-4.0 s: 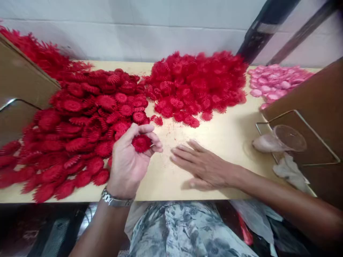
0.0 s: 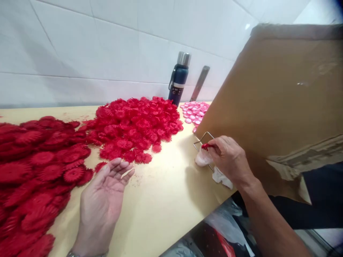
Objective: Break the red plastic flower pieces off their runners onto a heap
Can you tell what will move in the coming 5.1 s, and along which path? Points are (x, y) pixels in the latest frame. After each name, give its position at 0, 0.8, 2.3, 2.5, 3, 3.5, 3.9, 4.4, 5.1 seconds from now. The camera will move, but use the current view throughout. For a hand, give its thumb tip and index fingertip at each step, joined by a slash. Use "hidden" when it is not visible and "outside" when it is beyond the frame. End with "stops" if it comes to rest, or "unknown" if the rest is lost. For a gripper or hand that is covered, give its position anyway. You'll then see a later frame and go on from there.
stack of red plastic flower pieces: (206, 146) (205, 153) hidden hidden hidden hidden hidden hidden hidden
left hand: (111, 167)/(117, 162) (121, 166)/(126, 166) (103, 159)/(112, 149) (72, 160)/(93, 144) (64, 161)/(92, 142) (62, 164)/(89, 144) (58, 162)/(90, 141) (43, 163)/(83, 142) (41, 162)/(87, 140)
right hand: (211, 147)/(208, 149) (209, 151)/(208, 156) (88, 137)/(84, 134) (80, 171)/(77, 155) (91, 166)/(92, 146) (78, 168)/(86, 147) (66, 169)/(76, 144) (50, 178)/(63, 147) (73, 165)/(77, 142)

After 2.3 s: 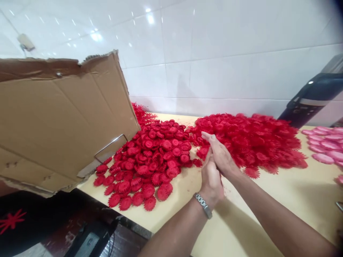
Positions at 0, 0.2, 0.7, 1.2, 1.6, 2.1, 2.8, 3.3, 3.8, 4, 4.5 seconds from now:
stack of red plastic flower pieces: hidden hidden hidden hidden hidden hidden hidden (210, 163) (218, 165) (218, 171) (216, 174)
left hand: (216, 154)/(222, 149) (196, 146)/(204, 140) (193, 145)/(203, 139) (189, 146)/(201, 139) (188, 144)/(203, 138) (183, 142)/(199, 137) (183, 141)/(201, 136) (204, 149)/(213, 151) (212, 150)/(218, 149) (225, 172)/(225, 163) (220, 180)/(221, 169)
right hand: (211, 136)/(202, 132) (201, 155)/(195, 144) (205, 155)/(203, 142) (198, 153)/(199, 141) (195, 150)/(195, 137) (191, 151)/(192, 137) (197, 149)/(197, 136) (223, 135)/(214, 131) (217, 166)/(215, 166) (221, 169)/(220, 176) (230, 168)/(225, 173)

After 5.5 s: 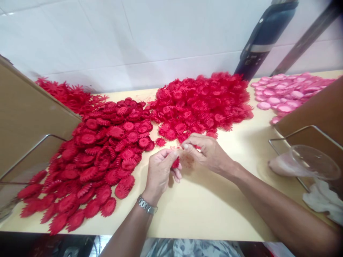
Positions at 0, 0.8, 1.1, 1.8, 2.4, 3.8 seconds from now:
stack of red plastic flower pieces: (175, 163) (177, 155) (178, 155) (177, 153) (176, 155) (181, 152)
left hand: (180, 151)/(178, 158) (175, 150)/(181, 145) (182, 155)/(183, 143) (177, 151)/(180, 145) (181, 154)/(180, 149) (181, 153)/(185, 148)
right hand: (186, 145)/(184, 153) (181, 155)/(181, 157) (181, 152)/(180, 157) (182, 149)/(184, 156) (181, 153)/(181, 158) (179, 154)/(179, 154)

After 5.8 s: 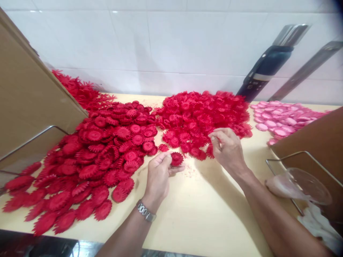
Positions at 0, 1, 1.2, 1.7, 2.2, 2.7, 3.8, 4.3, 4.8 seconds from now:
stack of red plastic flower pieces: (176, 159) (183, 161) (184, 159) (174, 162) (183, 165) (186, 166) (182, 163) (180, 162) (177, 165)
left hand: (175, 154)/(174, 159) (181, 159)/(183, 156) (187, 161)/(186, 155) (178, 156)/(175, 163) (181, 156)/(182, 165) (180, 158)/(180, 171) (182, 156)/(180, 166) (182, 159)/(180, 164) (177, 154)/(173, 167)
right hand: (213, 136)/(211, 137) (182, 160)/(183, 161) (184, 159)/(186, 163) (192, 151)/(187, 156) (185, 158)/(188, 167) (187, 156)/(189, 165) (184, 161)/(192, 168) (187, 157)/(191, 164) (187, 159)/(190, 165)

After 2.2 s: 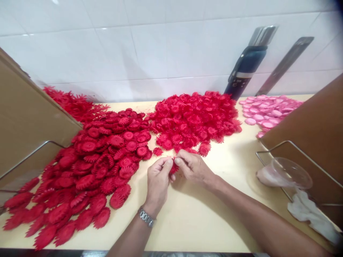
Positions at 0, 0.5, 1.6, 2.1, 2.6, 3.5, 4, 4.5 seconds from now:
left hand: (171, 158)/(174, 166) (170, 160)/(172, 173) (172, 158)/(171, 167) (173, 161)/(171, 166) (167, 157)/(165, 169) (175, 162)/(172, 169) (174, 162)/(169, 158) (177, 161)/(176, 165)
right hand: (175, 159)/(179, 168) (177, 158)/(179, 166) (175, 163)/(183, 169) (177, 158)/(182, 165) (177, 160)/(180, 165) (189, 147)/(191, 154) (199, 141)/(200, 144) (187, 151)/(186, 157)

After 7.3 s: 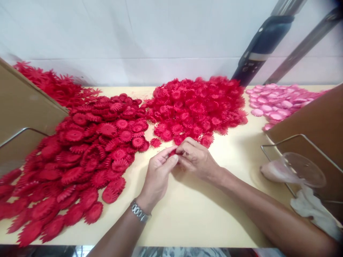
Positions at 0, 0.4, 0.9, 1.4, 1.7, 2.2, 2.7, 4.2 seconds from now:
left hand: (180, 156)/(181, 148) (174, 153)/(176, 153) (175, 152)/(175, 163) (169, 147)/(171, 161) (174, 151)/(179, 155) (176, 154)/(179, 151) (175, 153)/(173, 158) (180, 155)/(178, 156)
right hand: (179, 155)/(178, 158) (184, 149)/(180, 150) (176, 160)/(179, 164) (176, 156)/(173, 157) (176, 155)/(176, 159) (182, 153)/(183, 160) (184, 151)/(184, 157) (180, 153)/(185, 161)

